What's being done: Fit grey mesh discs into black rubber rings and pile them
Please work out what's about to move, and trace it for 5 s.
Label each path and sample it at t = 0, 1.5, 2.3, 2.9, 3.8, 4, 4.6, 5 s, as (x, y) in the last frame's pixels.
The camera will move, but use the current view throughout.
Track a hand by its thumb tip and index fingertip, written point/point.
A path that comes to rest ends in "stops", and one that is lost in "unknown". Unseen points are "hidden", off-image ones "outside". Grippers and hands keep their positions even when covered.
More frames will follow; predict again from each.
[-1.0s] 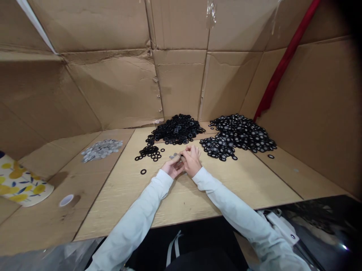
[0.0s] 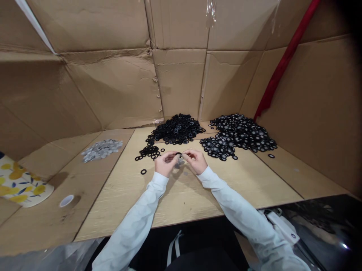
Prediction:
left hand: (180, 156)/(178, 153) (181, 158)/(180, 156) stops

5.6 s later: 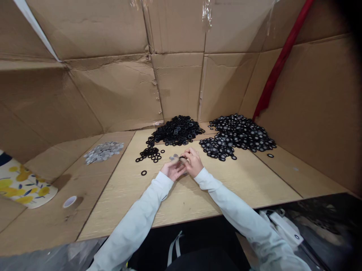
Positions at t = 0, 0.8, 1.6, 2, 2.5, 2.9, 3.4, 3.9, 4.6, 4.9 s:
black rubber ring: (182, 158) (181, 157) (182, 157) (202, 143) (208, 146) hidden hidden hidden hidden hidden
grey mesh disc: (182, 159) (181, 158) (182, 158) (202, 143) (208, 146) hidden hidden hidden hidden hidden
black rubber ring: (144, 173) (144, 173) (144, 173) (152, 169) (162, 164) (171, 159) (174, 157) (172, 152) stops
grey mesh disc: hidden hidden hidden (185, 174) (185, 174) (184, 174) (182, 160) (177, 152) stops
left hand: (178, 160)/(181, 158) (178, 157)/(181, 158) (179, 160)/(180, 158) (164, 160)/(160, 157) unknown
right hand: (182, 158)/(180, 159) (182, 158)/(180, 158) (183, 162)/(179, 159) (204, 148)/(202, 144) (206, 148)/(207, 145) (185, 176)/(183, 173) (182, 163)/(182, 162) (176, 151)/(178, 151) stops

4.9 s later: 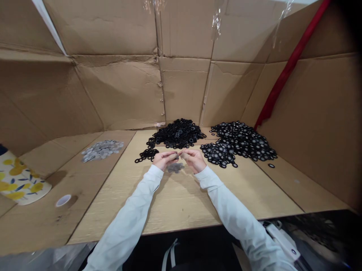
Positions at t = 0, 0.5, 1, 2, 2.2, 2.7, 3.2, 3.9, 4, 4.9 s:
left hand: (177, 156)/(177, 153) (177, 156)/(176, 152) (178, 157)/(178, 154) (178, 155)/(179, 153) (176, 154)/(180, 157) (177, 154)/(180, 157) (177, 155)/(179, 157) (183, 161)/(180, 157) (184, 161)/(180, 158) (180, 158)/(179, 157)

